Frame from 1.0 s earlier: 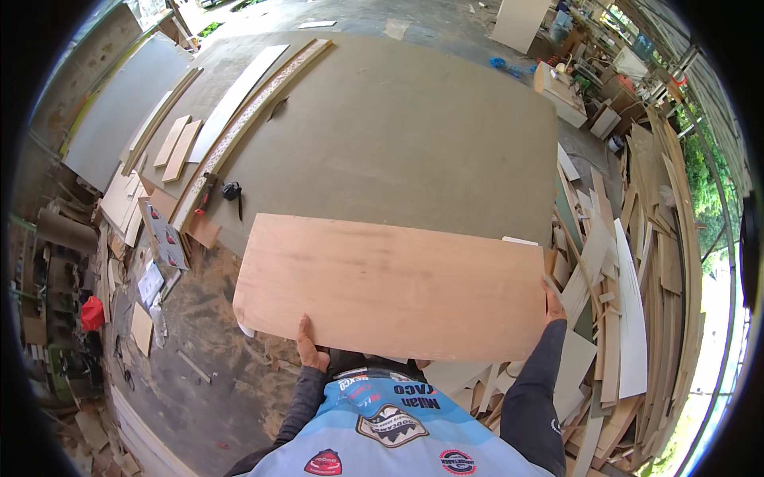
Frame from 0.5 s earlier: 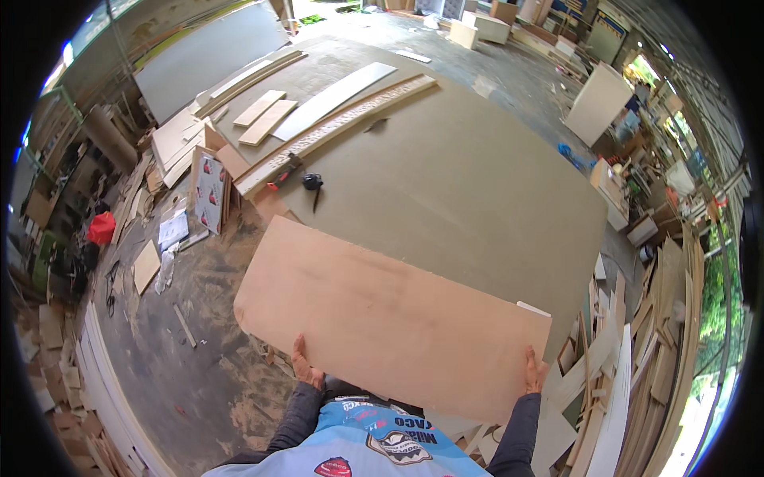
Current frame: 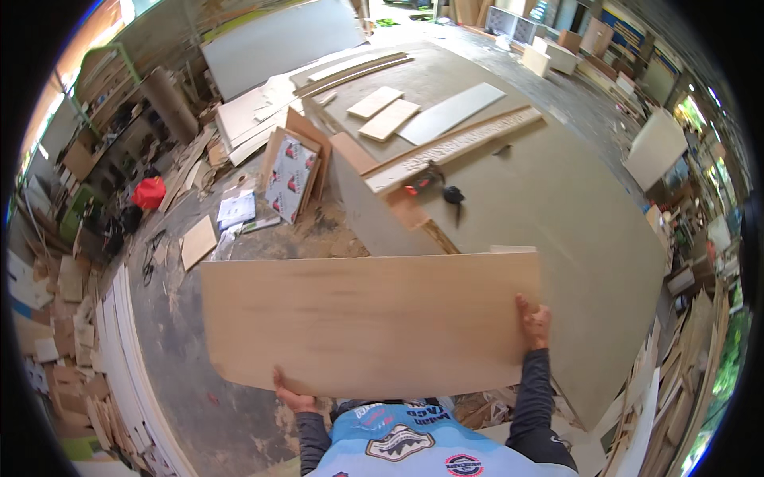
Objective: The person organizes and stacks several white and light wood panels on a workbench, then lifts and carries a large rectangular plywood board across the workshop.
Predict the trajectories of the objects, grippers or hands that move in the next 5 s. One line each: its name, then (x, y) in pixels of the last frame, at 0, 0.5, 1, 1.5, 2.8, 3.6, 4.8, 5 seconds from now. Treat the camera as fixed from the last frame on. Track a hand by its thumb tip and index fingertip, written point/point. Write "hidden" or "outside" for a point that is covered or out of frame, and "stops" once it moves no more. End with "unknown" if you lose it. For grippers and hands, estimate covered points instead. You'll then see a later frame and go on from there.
large plywood board with narrow panels stacked under it: (376, 324) (248, 306) (193, 241) (182, 188) (241, 80) (322, 51) (423, 37) (438, 36)
left hand: (273, 372)/(280, 360) (200, 394)/(206, 387) (166, 344)/(170, 342) (147, 260)/(152, 260) (197, 102)/(201, 104) (290, 51)/(294, 52) (395, 29)/(397, 30) (416, 25)/(420, 28)
right hand: (518, 295)/(520, 302) (335, 227)/(351, 237) (232, 167)/(251, 173) (224, 136)/(239, 143) (277, 61)/(283, 71) (343, 52)/(344, 63) (441, 44)/(440, 54) (449, 49)/(447, 57)

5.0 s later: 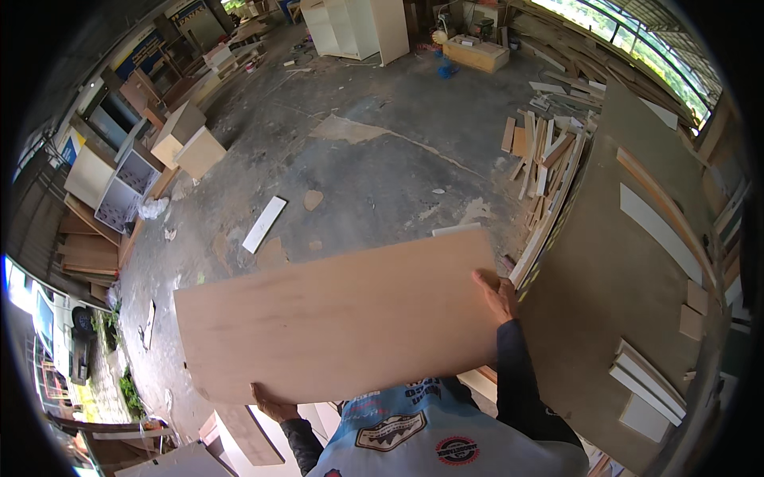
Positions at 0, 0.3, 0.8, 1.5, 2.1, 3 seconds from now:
large plywood board with narrow panels stacked under it: (340, 320) (345, 260) (396, 171) (478, 140) (545, 228) (574, 290)
left hand: (253, 386)/(256, 374) (256, 303)/(262, 296) (305, 183)/(313, 182) (431, 98)/(439, 101) (526, 167)/(532, 173) (579, 232)/(557, 239)
right hand: (475, 275)/(483, 282) (485, 240)/(489, 246) (519, 195)/(521, 210) (533, 239)/(526, 261) (515, 372)/(488, 386) (514, 431)/(482, 435)

